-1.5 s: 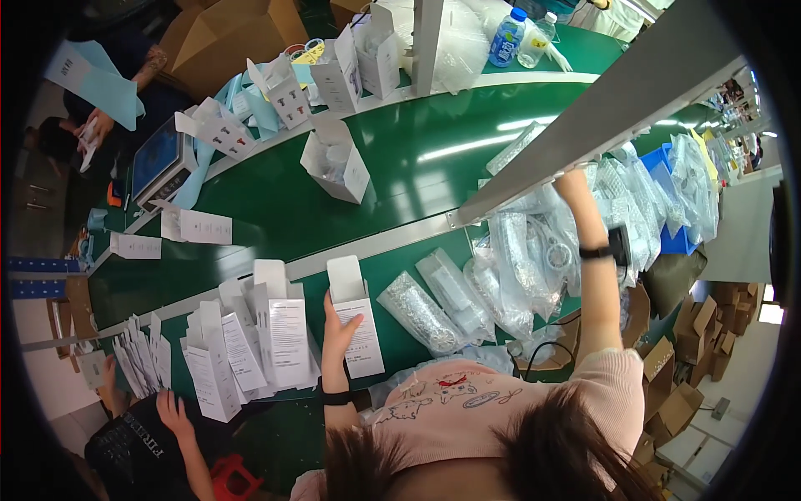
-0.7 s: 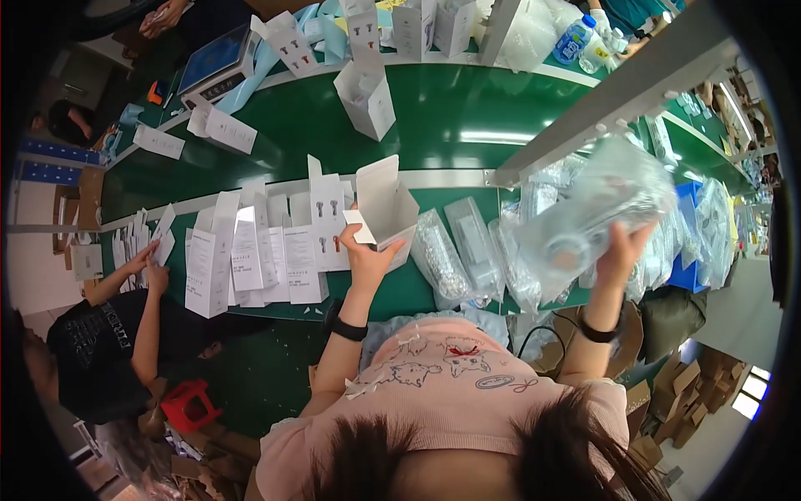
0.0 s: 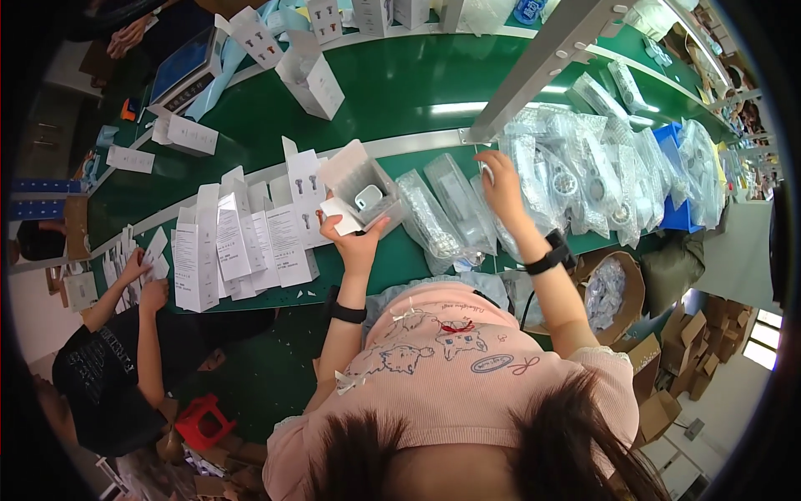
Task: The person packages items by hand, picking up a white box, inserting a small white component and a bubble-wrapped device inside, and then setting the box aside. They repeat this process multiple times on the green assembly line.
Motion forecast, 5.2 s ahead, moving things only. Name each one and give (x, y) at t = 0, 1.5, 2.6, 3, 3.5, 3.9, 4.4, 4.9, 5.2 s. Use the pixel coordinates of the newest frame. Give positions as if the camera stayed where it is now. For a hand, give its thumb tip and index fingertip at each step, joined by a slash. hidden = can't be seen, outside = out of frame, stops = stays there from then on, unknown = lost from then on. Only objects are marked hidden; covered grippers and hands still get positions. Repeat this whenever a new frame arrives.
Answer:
white carton box: (362, 195) (222, 101) stops
white carton box: (305, 197) (305, 197) (352, 189) (379, 218) (385, 208) (377, 209) (360, 213) (367, 213) (366, 208)
bubble-wrapped device: (368, 198) (349, 44) (349, 44) (349, 44) hidden hidden hidden hidden hidden
bubble-wrapped device: (428, 219) (428, 219) (417, 212) (409, 138) (392, 159) (389, 169) (377, 217) (380, 216) (368, 216)
small bagged white component: (486, 173) (372, 219) hidden hidden hidden hidden hidden hidden hidden
small bagged white component: hidden hidden hidden (462, 253) (462, 253) (460, 253) (458, 253) (436, 241) (370, 209)
left hand: (384, 219)/(339, 216) (330, 200)/(319, 190) (378, 215)/(335, 191) (403, 206)/(357, 191) (418, 210)/(377, 199) (417, 211)/(369, 203) (390, 230)/(341, 222) (368, 226)/(358, 225) (356, 211)/(349, 213)
right hand: (480, 176)/(473, 158) (394, 236)/(381, 193) (418, 210)/(412, 177) (427, 139)/(459, 104) (406, 165)/(414, 138) (416, 167)/(427, 146) (444, 242)/(439, 229) (446, 241)/(444, 235) (388, 228)/(381, 216)

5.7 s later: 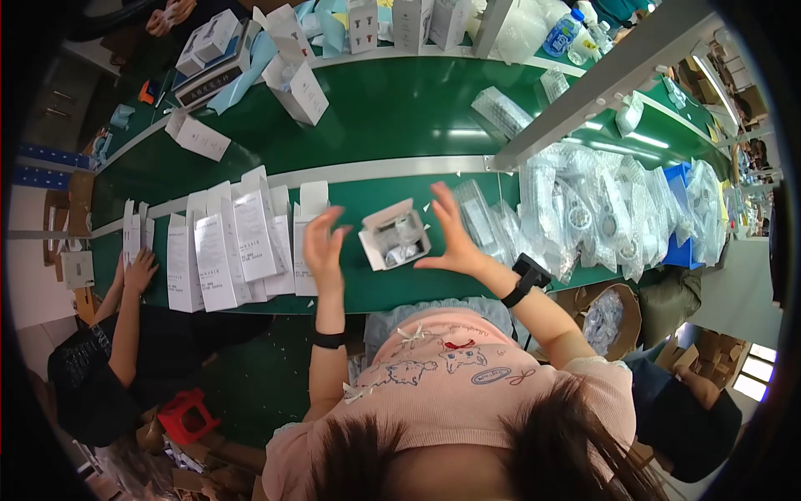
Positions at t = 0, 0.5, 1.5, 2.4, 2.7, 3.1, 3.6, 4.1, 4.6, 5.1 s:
white carton box: (396, 235) (418, 71) (382, 80) stops
white carton box: (308, 238) (388, 235) (389, 203) (402, 207) (403, 203) (407, 205) (390, 233) (389, 226) (390, 229) (363, 57)
white carton box: hidden hidden hidden hidden hidden hidden (258, 233) (258, 233) (252, 215) (364, 222)
bubble-wrapped device: (400, 234) (420, 67) hidden hidden hidden hidden hidden hidden hidden hidden
bubble-wrapped device: (503, 114) (503, 114) (454, 138) (414, 215) (414, 215) (418, 218) (396, 235) hidden hidden hidden
bubble-wrapped device: (479, 219) (479, 219) (479, 219) (454, 233) (450, 250) stops
bubble-wrapped device: hidden hidden hidden (531, 195) (522, 194) (469, 189) stops
small bagged white component: hidden hidden hidden hidden hidden (526, 212) (491, 202) (404, 229) (395, 230) hidden
left hand: (354, 234)/(337, 218) (406, 268)/(385, 227) (413, 209)/(372, 187) (417, 234)/(372, 216) (417, 233)/(372, 215) (419, 236)/(378, 213) (386, 233)/(374, 229) (379, 215)/(370, 215) (286, 230)/(260, 204) (388, 263)/(370, 228)
right hand: (412, 260)/(408, 222) (408, 98)/(433, 59) (479, 129)/(512, 110) (462, 241)/(463, 225) (501, 208)/(516, 193) (519, 220)/(521, 204) (503, 202)/(511, 198) (426, 231)/(428, 211) (407, 255)/(407, 198) (371, 94)/(395, 42)

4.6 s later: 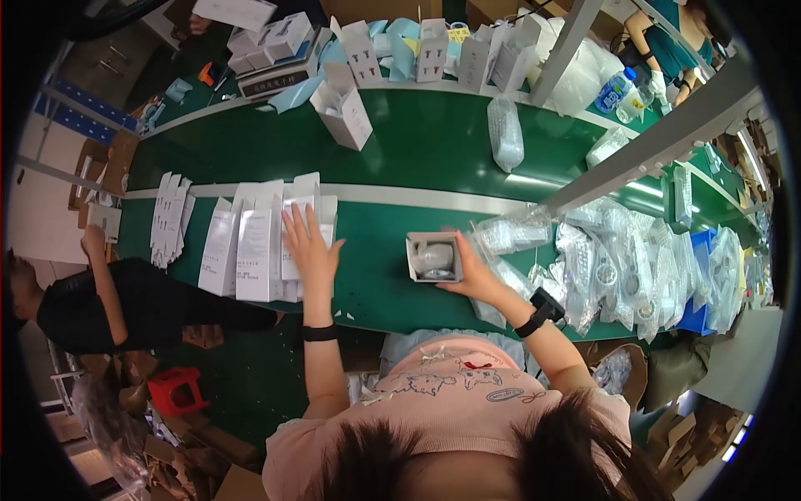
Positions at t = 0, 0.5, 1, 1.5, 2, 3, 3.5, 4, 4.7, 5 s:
white carton box: (433, 257) (432, 97) (304, 110) stops
white carton box: (300, 219) (404, 246) (411, 240) (426, 227) (431, 238) (417, 246) (422, 243) (431, 242) (430, 237) (425, 118)
bubble-wrapped device: (504, 133) (504, 133) (473, 137) (498, 171) (435, 238) (421, 246) hidden hidden hidden hidden
small bagged white component: hidden hidden hidden hidden hidden (478, 246) (427, 254) (431, 262) (432, 246) (426, 112)
left hand: (328, 240)/(309, 211) (418, 289)/(408, 253) (417, 262)/(388, 214) (438, 246)/(407, 216) (445, 270)/(407, 251) (415, 256)/(403, 253) (410, 247)/(406, 246) (423, 237)/(414, 237) (401, 238)/(392, 233) (344, 266)/(327, 233)
right hand: (440, 284)/(450, 231) (429, 127)/(457, 81) (469, 134)/(491, 109) (492, 185)/(537, 160) (507, 250)/(511, 227) (493, 247)/(501, 252) (430, 279)/(431, 256) (448, 280)/(444, 262) (441, 260)/(453, 210) (423, 155)/(437, 111)

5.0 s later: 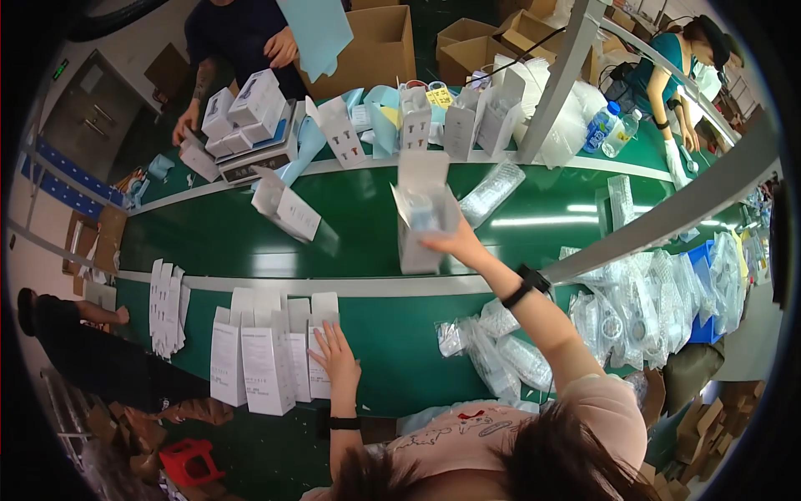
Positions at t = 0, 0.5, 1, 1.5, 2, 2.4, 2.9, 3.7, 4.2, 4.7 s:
white carton box: (423, 215) (280, 227) stops
white carton box: (325, 344) (394, 358) (417, 335) (436, 352) (400, 374) (402, 377) (392, 373) (387, 374) (454, 302) (447, 193)
white carton box: (267, 361) (267, 361) (267, 361) (267, 361) (267, 361) (267, 361) (267, 361) (267, 361) (267, 361) (360, 341)
bubble-wrapped device: (492, 193) (492, 193) (521, 233) (490, 329) (401, 349) (402, 365) (394, 353) hidden hidden hidden
small bagged white component: (424, 213) (391, 190) (391, 190) hidden hidden hidden hidden hidden hidden hidden
small bagged white component: (451, 338) (451, 338) (451, 338) (451, 338) (451, 338) (444, 334) (411, 395) (392, 366) (449, 287) (437, 200)
left hand: (353, 355)/(332, 326) (394, 355)/(364, 324) (421, 341)/(382, 295) (459, 356)/(421, 347) (429, 368)/(382, 365) (418, 380)/(382, 367) (393, 366)/(384, 364) (379, 359)/(372, 361) (341, 340)/(307, 311) (377, 366)/(379, 330)
right hand: (423, 248)/(432, 195) (469, 206)/(449, 178) (499, 246)/(504, 214) (465, 355)/(468, 329) (391, 328)/(397, 315) (451, 330)/(438, 316) (422, 380)/(423, 372) (403, 395)/(405, 379) (444, 319)/(451, 264) (445, 231)/(453, 188)

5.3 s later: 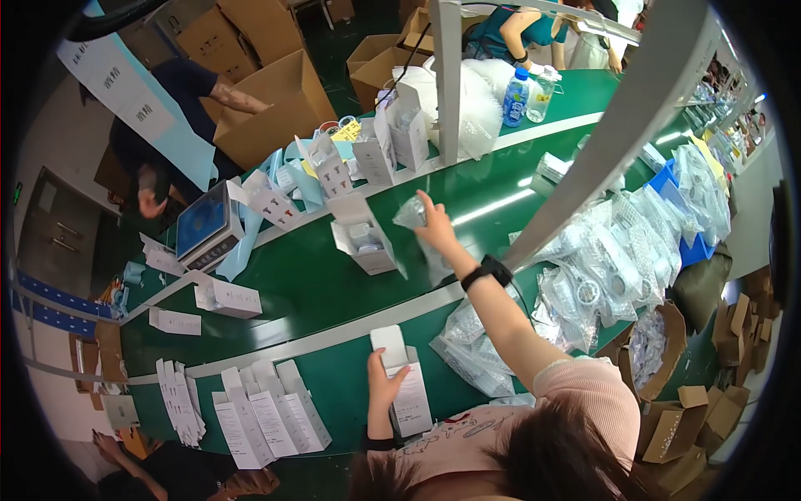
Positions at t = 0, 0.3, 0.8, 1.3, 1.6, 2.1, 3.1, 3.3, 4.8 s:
white carton box: (404, 386) (421, 375) (397, 351) (401, 363) (430, 368) (430, 371) (408, 364) (412, 357) (414, 359)
bubble-wrapped device: (425, 235) (482, 334) (544, 385) (463, 401) (495, 423) (476, 430) hidden hidden hidden
small bagged white component: hidden hidden hidden (537, 308) (536, 316) (527, 321) (411, 375) hidden (408, 368)
left hand: (410, 372)/(382, 349) (419, 361)/(377, 343) (416, 357)/(366, 364) (409, 363)/(368, 361) (433, 368)/(400, 362) (410, 359)/(400, 361) (398, 355)/(392, 356) (395, 353)/(389, 354) (388, 353)/(382, 352)
right hand: (420, 232)/(421, 193) (431, 290)/(450, 253) (413, 366)/(405, 346) (548, 327)/(544, 314) (549, 316)/(553, 313) (534, 319)/(543, 312) (425, 376)/(418, 366) (421, 378)/(413, 367) (424, 387)/(412, 369)

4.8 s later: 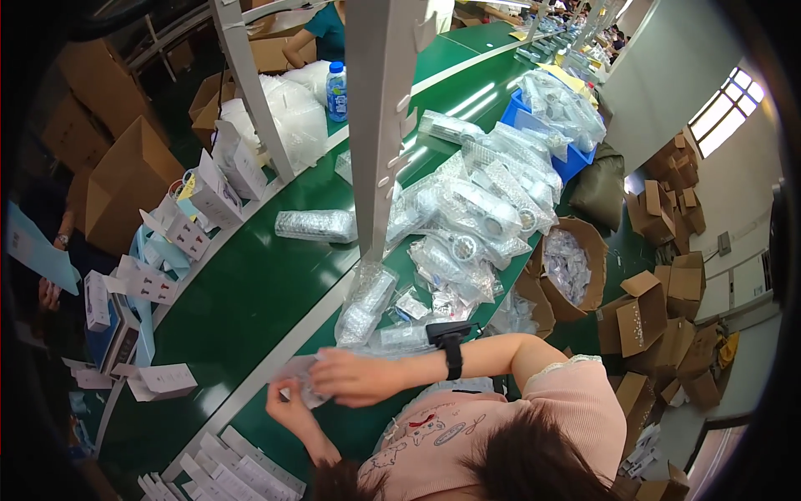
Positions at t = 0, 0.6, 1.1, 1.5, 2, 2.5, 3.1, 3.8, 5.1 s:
white carton box: (300, 380) (186, 296) (174, 343) stops
white carton box: hidden (232, 485) (225, 477) (281, 430) (321, 418) (291, 395) (301, 382) stops
white carton box: hidden (261, 469) (261, 469) (261, 469) (261, 469) (261, 469) (261, 469) (261, 469) (291, 372)
bubble-wrapped device: (317, 225) (304, 235) (297, 269) (324, 363) (340, 344) (286, 399) (312, 383) stops
bubble-wrapped device: hidden (332, 207) (332, 207) (332, 207) (332, 207) (332, 207) (332, 207) (332, 207) (314, 284)
small bagged white component: hidden hidden hidden hidden hidden (392, 340) (400, 292) (317, 388) hidden
left hand: (296, 381)/(290, 383) (187, 303)/(168, 306) (253, 477)/(215, 479) (313, 440)/(278, 425) (324, 401)/(289, 388) (330, 390)/(287, 407) (312, 392)/(298, 391) (280, 408)/(248, 405) (319, 375)/(275, 374)
right hand: (339, 400)/(315, 389) (302, 246)/(289, 218) (295, 268)/(274, 229) (325, 356)/(311, 325) (341, 337)/(335, 300) (308, 386)/(287, 368) (407, 300)/(400, 275) (338, 395)/(309, 375) (292, 288)/(298, 241)

